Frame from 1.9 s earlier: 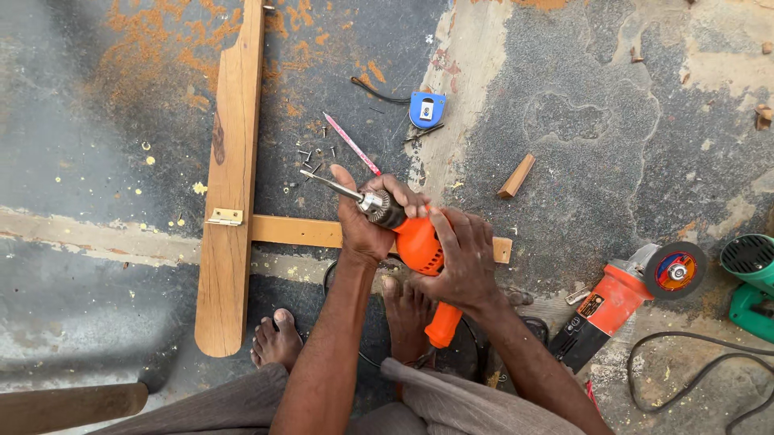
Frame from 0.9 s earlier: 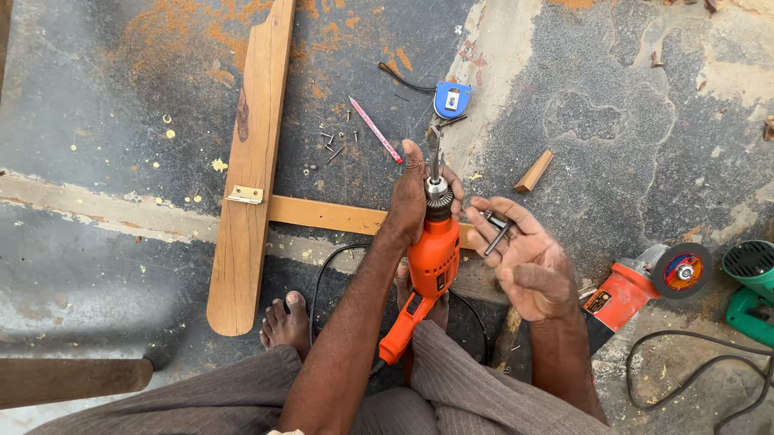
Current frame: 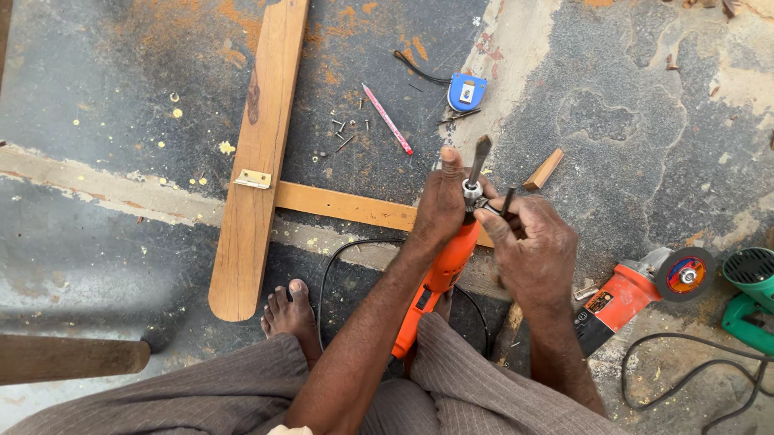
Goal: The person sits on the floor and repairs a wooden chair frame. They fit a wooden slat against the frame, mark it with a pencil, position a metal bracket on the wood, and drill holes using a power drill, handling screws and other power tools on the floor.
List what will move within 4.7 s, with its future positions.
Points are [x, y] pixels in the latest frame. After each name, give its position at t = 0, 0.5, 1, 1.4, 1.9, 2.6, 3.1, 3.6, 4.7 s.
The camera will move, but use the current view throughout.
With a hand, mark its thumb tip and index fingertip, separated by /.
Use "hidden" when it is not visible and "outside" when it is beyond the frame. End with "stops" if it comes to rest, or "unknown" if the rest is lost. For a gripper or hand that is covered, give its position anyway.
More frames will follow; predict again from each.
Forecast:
orange power drill: [450, 256] [449, 265] [453, 253] [455, 249] [462, 247] [459, 257] [456, 255] [437, 260] [470, 273]
flat screwdriver bit: [479, 160] [508, 156] [507, 148] [513, 143] [529, 137] [527, 159] [537, 118] [542, 134] [542, 134]
black T-shaped chuck key: [498, 205] [506, 207] [513, 208] [510, 212] [509, 210] [535, 202] stops
left hand: [445, 155]/[488, 195] [481, 153]/[506, 198] [478, 157]/[511, 188] [495, 165]/[512, 196] [512, 170]/[523, 190] [508, 218]/[520, 183] [496, 206]/[517, 179] [461, 231]/[489, 197] [463, 194]/[483, 154]
right hand: [481, 216]/[494, 208] [467, 210]/[484, 235] [502, 217]/[510, 217] [520, 206]/[517, 204] [504, 209]/[510, 197] [544, 178]/[537, 156] [514, 103]/[523, 92] [339, 121]/[334, 112] [481, 249]/[521, 173]

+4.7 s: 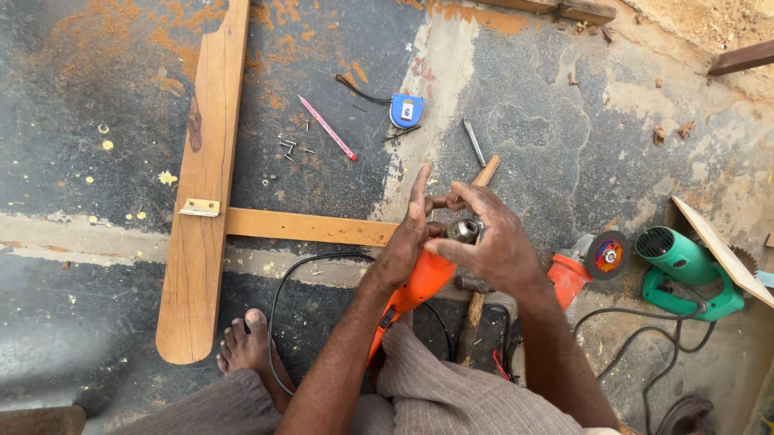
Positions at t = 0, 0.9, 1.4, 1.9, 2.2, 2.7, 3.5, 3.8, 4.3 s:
orange power drill: [426, 275] [444, 276] [442, 277] [443, 278] [431, 282] [438, 279] [434, 279] [433, 281] [437, 274]
left hand: [410, 202]/[425, 165] [436, 229]/[430, 174] [437, 226]/[430, 170] [449, 232]/[430, 173] [476, 258]/[462, 216] [476, 247]/[479, 215] [472, 245]/[473, 209] [474, 251]/[471, 211] [473, 242]/[472, 200]
right hand: [432, 252]/[459, 179] [461, 276]/[483, 175] [457, 273]/[497, 174] [480, 240]/[508, 179] [524, 217]/[513, 204] [508, 216]/[499, 199] [489, 218]/[482, 200] stops

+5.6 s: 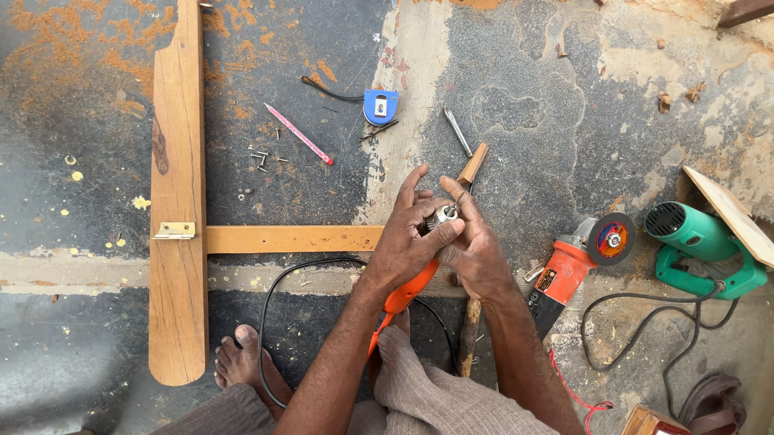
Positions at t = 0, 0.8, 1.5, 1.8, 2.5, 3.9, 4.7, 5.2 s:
orange power drill: [415, 280] [382, 269] [386, 269] [394, 272] [404, 262] [434, 224] [509, 140] [503, 173]
black T-shaped chuck key: hidden [451, 203] [413, 222] [425, 222] [447, 222] hidden [443, 194] [443, 194]
thin drill bit: [457, 201] [375, 181] [390, 184] hidden hidden hidden [331, 111] [322, 137]
left hand: [460, 225]/[455, 207] [345, 166]/[398, 206] [351, 168]/[407, 202] [379, 166]/[423, 194] [411, 168]/[440, 199] [303, 64]/[430, 135] [232, 217]/[151, 207] [235, 215]/[176, 208]
right hand: [422, 239]/[448, 179] [458, 200]/[462, 191] [403, 237]/[414, 217] [380, 201]/[390, 201] [450, 174]/[453, 165] [511, 158]/[511, 164] [581, 223]/[553, 190] [551, 246]/[536, 210]

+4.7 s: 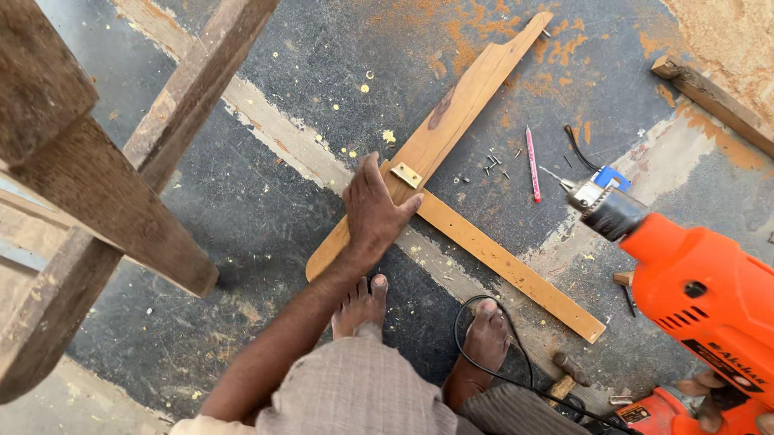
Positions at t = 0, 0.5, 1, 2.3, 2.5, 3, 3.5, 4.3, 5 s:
orange power drill: [708, 296] [676, 316] [641, 296] [559, 213] [550, 210] [534, 189] [519, 179] [498, 159] [502, 161]
thin drill bit: [550, 174] [517, 185] [490, 183] [422, 179] [419, 180] [405, 169] hidden hidden hidden
left hand: [417, 199]/[375, 154] [421, 199]/[390, 167] [416, 207]/[391, 174] [426, 196]/[402, 169] [429, 195]/[405, 169] [431, 193]/[407, 169] [432, 194]/[408, 168] [431, 184]/[408, 157] [432, 186]/[410, 158]
right hand: [751, 406]/[722, 360] [702, 405]/[685, 364] [659, 366]/[649, 330] [574, 277]/[600, 224] [567, 273]/[592, 217] [549, 256]/[578, 197] [537, 243]/[561, 167] [527, 219]/[530, 122] [536, 230]/[541, 157]

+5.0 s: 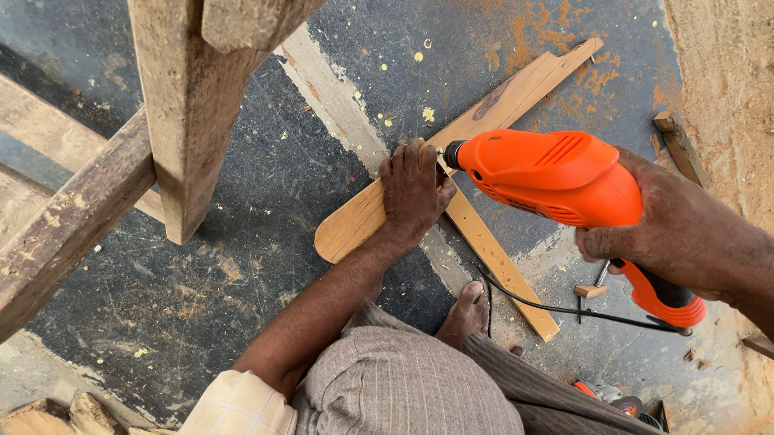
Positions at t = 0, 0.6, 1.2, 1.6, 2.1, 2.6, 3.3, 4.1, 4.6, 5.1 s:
orange power drill: [550, 176] [551, 164] [544, 165] [585, 183] [570, 194] [566, 190] [563, 185] [557, 190] [548, 189] [659, 238]
thin drill bit: hidden hidden hidden [452, 156] [451, 165] [448, 165] hidden hidden hidden [560, 125]
right hand: [573, 247]/[582, 182] [578, 231]/[573, 174] [565, 231]/[566, 169] [612, 260]/[609, 202] [594, 257]/[594, 200] [593, 259]/[591, 190] [605, 257]/[594, 195] [600, 261]/[593, 189] [597, 257]/[592, 193] [666, 294]/[649, 262]

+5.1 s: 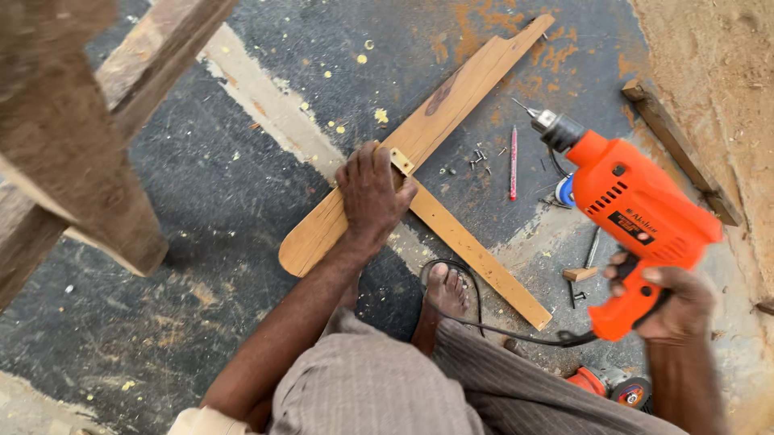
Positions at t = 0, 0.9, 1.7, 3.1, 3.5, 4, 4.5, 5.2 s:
orange power drill: [635, 211] [563, 244] stops
thin drill bit: [520, 105] [550, 157] stops
small metal screw: hidden hidden hidden [480, 157] [406, 155] [388, 154] stops
left hand: [410, 178]/[387, 148] [388, 190]/[368, 158] [403, 181]/[381, 153] [401, 182]/[379, 152] [402, 181]/[381, 152] [407, 178]/[382, 151] stops
right hand: [650, 269]/[632, 237] [507, 221]/[508, 212] [394, 165]/[395, 155] [475, 141]/[481, 143] [399, 150]/[393, 143] [378, 146]/[387, 147] [378, 150]/[382, 139] [382, 150]/[374, 139]

